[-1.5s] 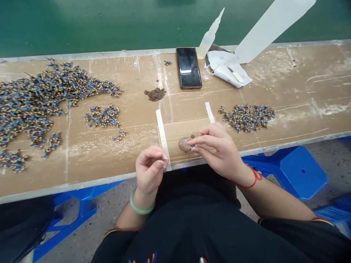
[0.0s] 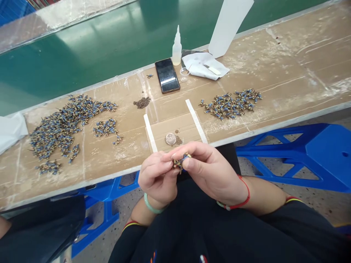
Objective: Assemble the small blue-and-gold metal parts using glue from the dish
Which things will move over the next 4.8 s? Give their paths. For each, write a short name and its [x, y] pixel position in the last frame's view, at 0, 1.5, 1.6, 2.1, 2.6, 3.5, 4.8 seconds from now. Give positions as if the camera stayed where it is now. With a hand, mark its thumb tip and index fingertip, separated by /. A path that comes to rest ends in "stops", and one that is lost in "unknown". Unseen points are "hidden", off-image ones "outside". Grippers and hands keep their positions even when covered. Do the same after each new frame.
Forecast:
small bunch of blue-and-gold metal parts: [180, 161] [190, 139] [191, 138] [192, 140] hidden hidden hidden
right hand: [181, 163]/[176, 158] [194, 135]/[182, 134] [196, 136]/[184, 135] [196, 136]/[186, 136] [219, 108]/[223, 100] [228, 108]/[229, 105] [185, 158]/[179, 157]

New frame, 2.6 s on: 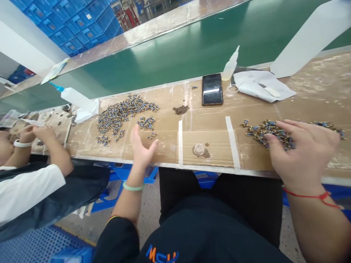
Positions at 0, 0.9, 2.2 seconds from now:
left hand: [156, 138]/[140, 122] [145, 136]/[148, 132] [214, 172]/[201, 160]
right hand: [268, 132]/[277, 125] [283, 136]/[284, 133] [210, 171]/[203, 169]

